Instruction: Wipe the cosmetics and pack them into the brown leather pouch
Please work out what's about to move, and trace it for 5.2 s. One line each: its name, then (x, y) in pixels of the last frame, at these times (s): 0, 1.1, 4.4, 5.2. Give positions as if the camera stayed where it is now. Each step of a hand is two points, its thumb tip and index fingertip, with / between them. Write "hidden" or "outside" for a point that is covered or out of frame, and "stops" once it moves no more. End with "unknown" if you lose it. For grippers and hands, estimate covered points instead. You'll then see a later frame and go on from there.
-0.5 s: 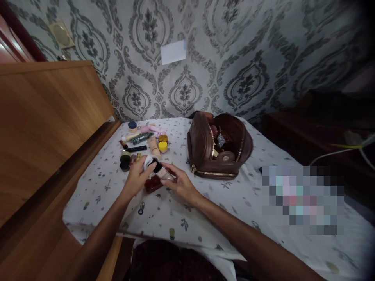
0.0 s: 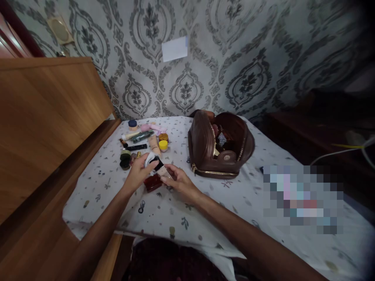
beige foundation bottle with black cap: (162, 169) (168, 161) hidden hidden
left hand: (159, 160)/(156, 163) (152, 157)/(153, 155) (135, 136)/(134, 132) (144, 138)/(147, 133)
right hand: (162, 176)/(160, 167) (170, 166)/(169, 160) unknown

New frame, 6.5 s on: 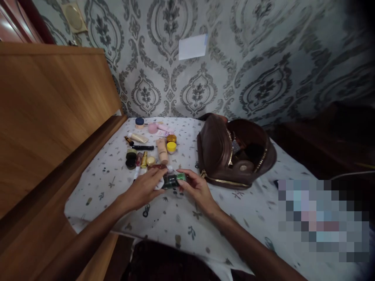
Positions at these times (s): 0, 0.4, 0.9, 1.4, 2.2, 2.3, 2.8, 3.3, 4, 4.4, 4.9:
white tissue: (159, 183) (184, 192) (148, 186) (173, 185) (143, 188) (142, 186) (178, 181) (144, 188) (167, 192) (179, 199) (183, 194)
dark green bottle: (173, 180) (158, 185) (168, 183) (174, 186) (164, 187) (165, 186) (159, 187) (165, 186) (175, 173) (221, 187) (248, 193)
left hand: (163, 186)/(169, 170) (190, 198)/(188, 175) (158, 191)/(157, 179) (181, 197)/(180, 172) (154, 195)/(156, 176) (152, 191)/(154, 176) (181, 200)/(183, 179) (154, 191)/(154, 175) (167, 172)/(169, 169) (186, 172)/(185, 178) (196, 179)/(191, 188)
right hand: (177, 180)/(175, 172) (178, 186)/(179, 179) (178, 185)/(178, 177) (180, 189)/(177, 178) (179, 188)/(176, 176) (179, 189)/(176, 177) (178, 186)/(183, 189) (177, 187)/(179, 187) (195, 186)/(194, 181) (239, 198)/(231, 183) (263, 203)/(250, 186)

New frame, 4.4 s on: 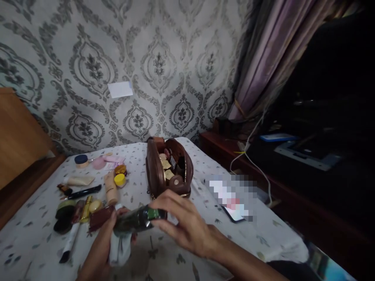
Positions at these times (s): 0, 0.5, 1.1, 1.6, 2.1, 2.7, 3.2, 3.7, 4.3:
white tissue: (120, 247) (127, 236) (134, 226) (132, 226) (131, 225) (97, 222) (86, 189) hidden hidden
dark green bottle: (138, 219) (161, 214) (169, 154) (164, 164) (164, 158) stops
left hand: (123, 209)/(129, 213) (137, 210)/(138, 221) (136, 203)/(136, 207) (137, 204)/(136, 209) (136, 202)/(138, 208) (100, 199)/(105, 203) (90, 187)/(93, 186) (115, 188)/(110, 180) (76, 175)/(74, 172)
right hand: (154, 223)/(147, 210) (171, 218)/(164, 205) (168, 148)/(166, 146) (163, 158)/(162, 157) (168, 158)/(164, 155) (128, 219)/(134, 225) (121, 205)/(119, 202) (120, 213)/(115, 206) (122, 212)/(116, 204)

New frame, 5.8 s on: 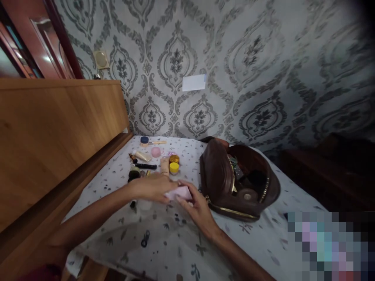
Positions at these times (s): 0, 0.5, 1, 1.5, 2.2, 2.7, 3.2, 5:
white tissue: hidden hidden (140, 186) (179, 211) (151, 203) (177, 212) (156, 203) (175, 191)
pink cosmetic tube: (179, 193) (171, 210) (167, 205) (169, 206) (165, 206) (180, 209) (168, 203) (176, 206)
left hand: (169, 199)/(172, 192) (158, 194)/(160, 193) (145, 185)/(146, 180) (176, 214)/(177, 208) (146, 209)/(153, 198) (175, 219)/(178, 205) (154, 208)/(163, 197) (178, 188)/(178, 185)
right hand: (178, 197)/(179, 182) (178, 212)/(177, 210) (180, 216)/(176, 200) (181, 218)/(180, 199) (177, 217)/(174, 204) (181, 218)/(177, 202) (183, 209)/(179, 209) (177, 219)/(169, 208)

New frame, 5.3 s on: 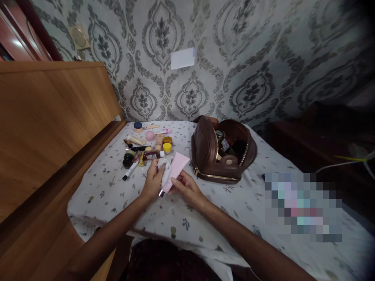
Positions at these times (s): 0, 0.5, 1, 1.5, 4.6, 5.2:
white tissue: (168, 169) (171, 180) (168, 184) (161, 166) hidden hidden
pink cosmetic tube: (174, 173) (186, 164) (173, 168) (171, 173) (312, 111) (254, 118)
right hand: (171, 179)/(167, 171) (178, 170)/(175, 165) (171, 178)/(173, 173) (168, 184)/(166, 170) (323, 113)/(317, 108) unknown

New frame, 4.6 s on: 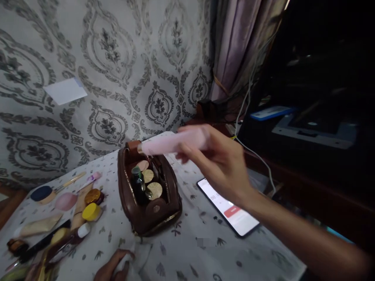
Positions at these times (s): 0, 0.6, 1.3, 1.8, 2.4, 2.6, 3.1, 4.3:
white tissue: hidden hidden hidden (135, 269) (134, 278) outside outside hidden
pink cosmetic tube: (174, 142) (148, 150) (132, 155) (132, 160) stops

